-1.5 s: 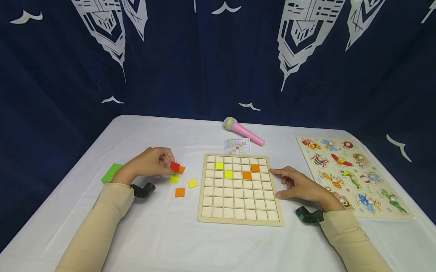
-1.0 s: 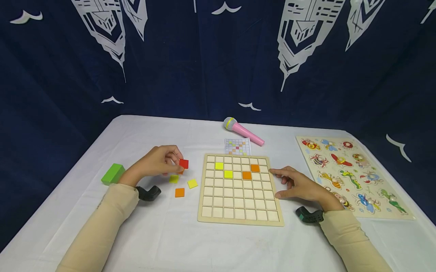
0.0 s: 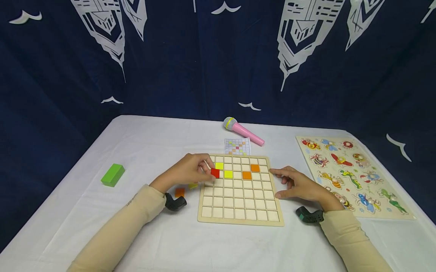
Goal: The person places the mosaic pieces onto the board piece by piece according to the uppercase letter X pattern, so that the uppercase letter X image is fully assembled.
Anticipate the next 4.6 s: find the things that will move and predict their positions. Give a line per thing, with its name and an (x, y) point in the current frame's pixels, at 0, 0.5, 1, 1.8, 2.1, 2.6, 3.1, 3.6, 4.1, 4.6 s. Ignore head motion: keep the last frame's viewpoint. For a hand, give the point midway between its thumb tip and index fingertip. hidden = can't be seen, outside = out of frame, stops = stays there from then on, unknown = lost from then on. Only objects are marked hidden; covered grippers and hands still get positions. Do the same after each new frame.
red square tile: (215, 173) (228, 178) (234, 181) (238, 183) stops
left hand: (218, 175) (231, 179) (238, 182) (241, 184) (241, 184) (232, 176) (211, 160) (194, 157) (184, 166) (184, 170)

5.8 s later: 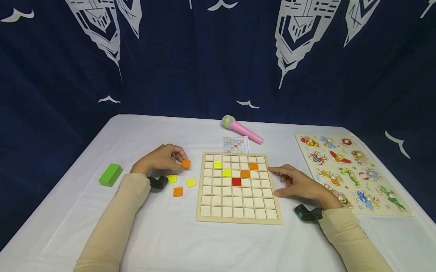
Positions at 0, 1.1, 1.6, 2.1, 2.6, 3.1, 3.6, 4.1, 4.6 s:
orange square tile: (186, 164) (220, 178) (226, 184) (226, 190) stops
left hand: (188, 166) (222, 180) (228, 186) (229, 191) (228, 191) (229, 192) (229, 192) (225, 184) (201, 170)

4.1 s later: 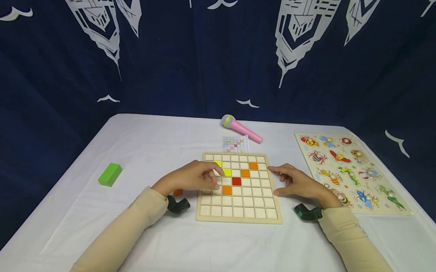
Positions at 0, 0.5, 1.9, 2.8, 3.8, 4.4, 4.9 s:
yellow square tile: (172, 178) (172, 178) (177, 173) (195, 168) (224, 173) (242, 181) (248, 188)
left hand: (225, 183) (201, 170) (179, 176) (198, 170) (229, 175) (246, 183) (252, 190)

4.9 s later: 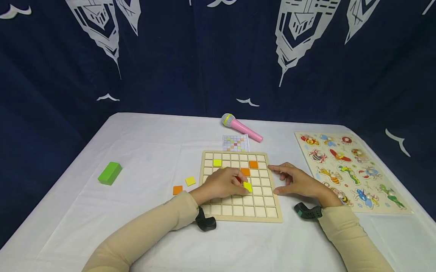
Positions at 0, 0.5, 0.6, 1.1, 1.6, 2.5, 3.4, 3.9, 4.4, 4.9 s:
orange square tile: (178, 190) (178, 190) (178, 190) (178, 190) (178, 190) (178, 190) (181, 191) (195, 185) (208, 190) (215, 197)
left hand: (252, 189) (251, 191) (252, 191) (250, 188) (234, 186) (191, 183) (183, 192) (195, 187) (210, 193) (217, 199)

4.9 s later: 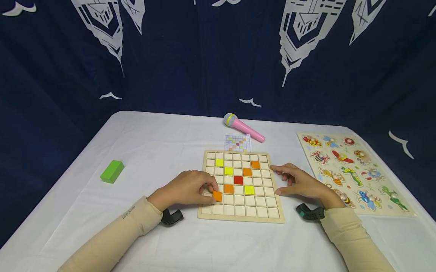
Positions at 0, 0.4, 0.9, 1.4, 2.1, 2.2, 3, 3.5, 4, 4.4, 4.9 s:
yellow square tile: (192, 181) (192, 181) (192, 181) (192, 181) (192, 181) (192, 181) (192, 181) (195, 179) (199, 177) (205, 177) (213, 180)
left hand: (219, 199) (220, 200) (220, 200) (220, 201) (204, 182) (198, 179) (195, 181) (196, 181) (201, 178) (207, 179) (216, 184)

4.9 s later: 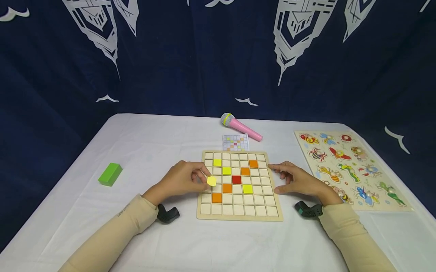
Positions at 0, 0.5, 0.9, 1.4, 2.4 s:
yellow square tile: (211, 181) (228, 186) (242, 190) (252, 197) (260, 199)
left hand: (214, 184) (230, 188) (244, 191) (255, 197) (262, 200)

